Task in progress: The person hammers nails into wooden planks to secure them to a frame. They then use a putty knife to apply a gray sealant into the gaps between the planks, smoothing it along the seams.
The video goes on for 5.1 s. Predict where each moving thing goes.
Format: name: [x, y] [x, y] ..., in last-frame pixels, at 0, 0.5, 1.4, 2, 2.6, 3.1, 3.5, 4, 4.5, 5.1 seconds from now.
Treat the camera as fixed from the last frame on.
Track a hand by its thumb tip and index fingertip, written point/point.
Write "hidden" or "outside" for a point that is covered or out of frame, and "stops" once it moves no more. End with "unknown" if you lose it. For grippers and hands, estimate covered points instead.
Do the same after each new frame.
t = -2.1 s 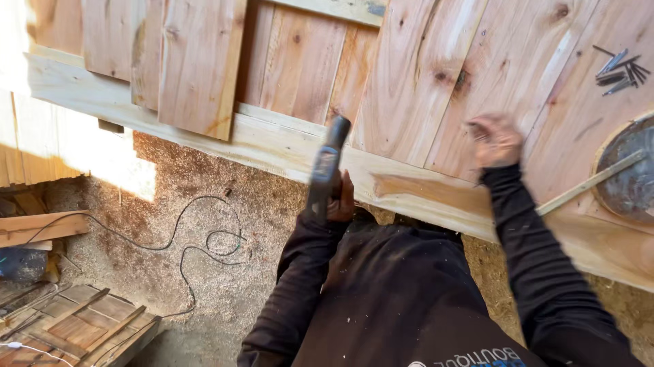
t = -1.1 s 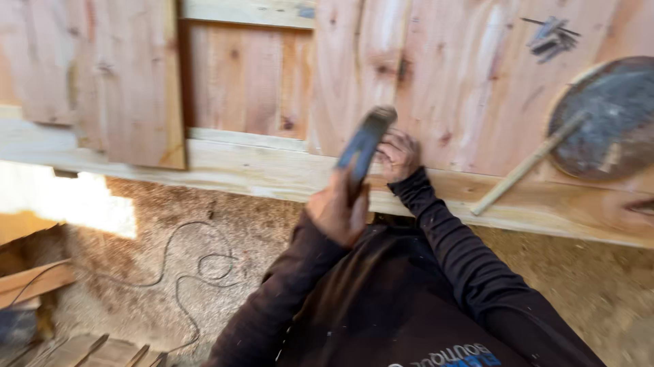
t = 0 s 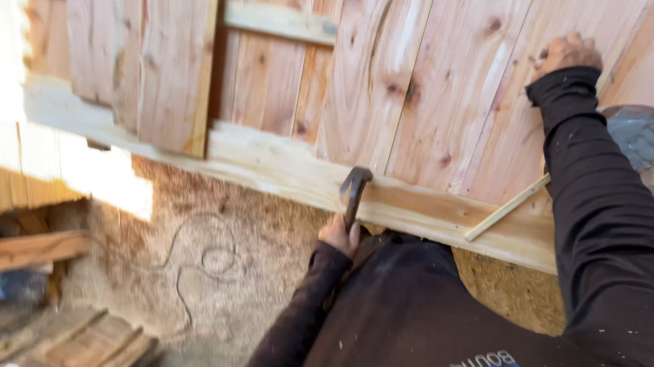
claw hammer: [353, 202] [327, 202] [296, 95] outside outside outside outside outside outside [329, 143]
left hand: [359, 216]/[347, 209] [334, 221]/[329, 214] [301, 113]/[293, 114] outside outside outside outside outside [338, 15]/[333, 20] [327, 161]/[312, 164]
right hand: [535, 58]/[542, 52] [543, 37]/[538, 33] outside outside outside outside outside outside outside [505, 108]/[516, 113]

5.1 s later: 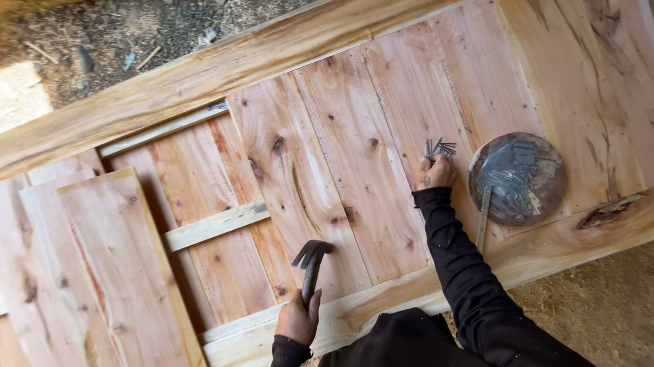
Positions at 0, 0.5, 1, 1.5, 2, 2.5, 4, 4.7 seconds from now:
claw hammer: [311, 275] [297, 267] [192, 130] [218, 58] [237, 71] [229, 59] [331, 253] [425, 293]
thin wooden spreading stick: [483, 219] [483, 219] [483, 219] [483, 219] [483, 219] [483, 219] [483, 219] [468, 224]
steel nail: hidden [335, 108] [295, 81] [299, 85] hidden hidden hidden hidden
left hand: [319, 295]/[307, 305] [327, 296]/[316, 302] [265, 197]/[257, 203] [274, 132]/[260, 133] [267, 141]/[257, 134] [264, 129]/[252, 128] [348, 255]/[348, 266] [446, 258]/[434, 232]
right hand: [424, 158]/[434, 156] [333, 107]/[333, 97] [295, 79]/[294, 75] [305, 88]/[297, 83] [301, 86]/[297, 76] [309, 79]/[302, 68] [447, 220]/[448, 213] [449, 235]/[445, 237]

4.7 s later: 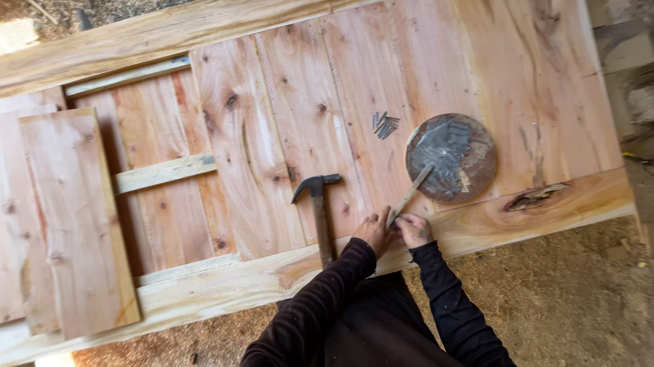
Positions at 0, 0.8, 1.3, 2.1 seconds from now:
thin wooden spreading stick: [407, 198] [314, 190] [286, 209] [233, 247]
round plate of gray sealant: [452, 158] [446, 160] [418, 175] [285, 208]
left hand: [390, 236]/[383, 210] [336, 211]/[314, 210] [314, 199]/[314, 196] [248, 247]/[248, 235]
right hand: [397, 215]/[394, 218] [489, 157]/[478, 155] [472, 179]/[469, 176] [354, 206]/[353, 204]

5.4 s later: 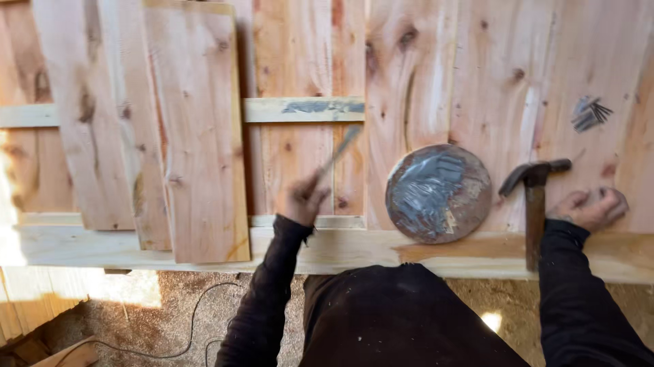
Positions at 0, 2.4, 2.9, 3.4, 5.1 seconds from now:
thin wooden spreading stick: [327, 165] [344, 142] [310, 138] [309, 163] [295, 144]
left hand: [330, 191]/[326, 172] [339, 162]/[344, 139] [304, 164]/[306, 140] [305, 182]/[309, 164] [283, 155]/[280, 131]

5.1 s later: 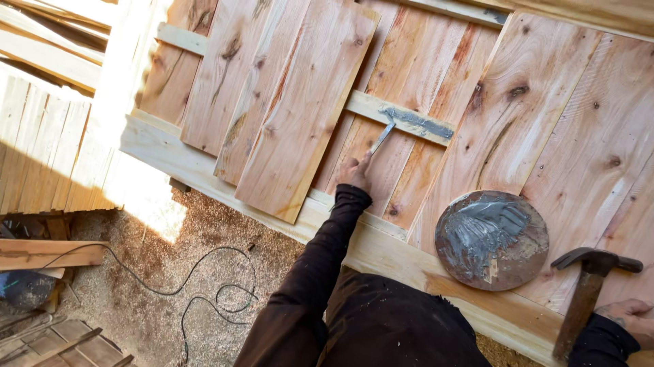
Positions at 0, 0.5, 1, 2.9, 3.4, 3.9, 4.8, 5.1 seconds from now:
thin wooden spreading stick: [372, 151] [379, 143] [405, 171] [395, 45] [399, 47] [405, 48] [418, 53] [443, 62]
left hand: [357, 156]/[365, 135] [372, 160]/[379, 137] [397, 181]/[411, 165] [392, 61]/[397, 37] [393, 60]/[401, 39] [399, 58]/[406, 42] [426, 57]/[429, 49] [429, 72]/[441, 52]

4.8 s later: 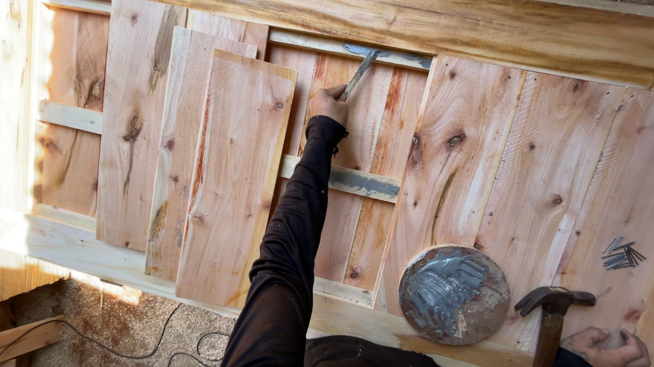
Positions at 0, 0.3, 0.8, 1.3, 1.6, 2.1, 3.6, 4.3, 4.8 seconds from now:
thin wooden spreading stick: [347, 91] [375, 96] [348, 87] [356, 95] [367, 242] [384, 299] [404, 303] [377, 92] [367, 94]
left hand: [356, 95]/[358, 84] [363, 108]/[372, 86] [341, 93]/[355, 78] [352, 101]/[357, 86] [382, 239]/[391, 233] [371, 296]/[385, 293] [399, 299]/[409, 294] [366, 106]/[379, 82] [362, 108]/[369, 84]
right hand: [607, 337]/[628, 330] [607, 338]/[627, 332] [604, 340]/[625, 333] [603, 335]/[625, 327] [598, 336]/[622, 328] [588, 329]/[610, 324] [591, 333]/[614, 326] [606, 334]/[625, 328] [609, 336]/[630, 329]

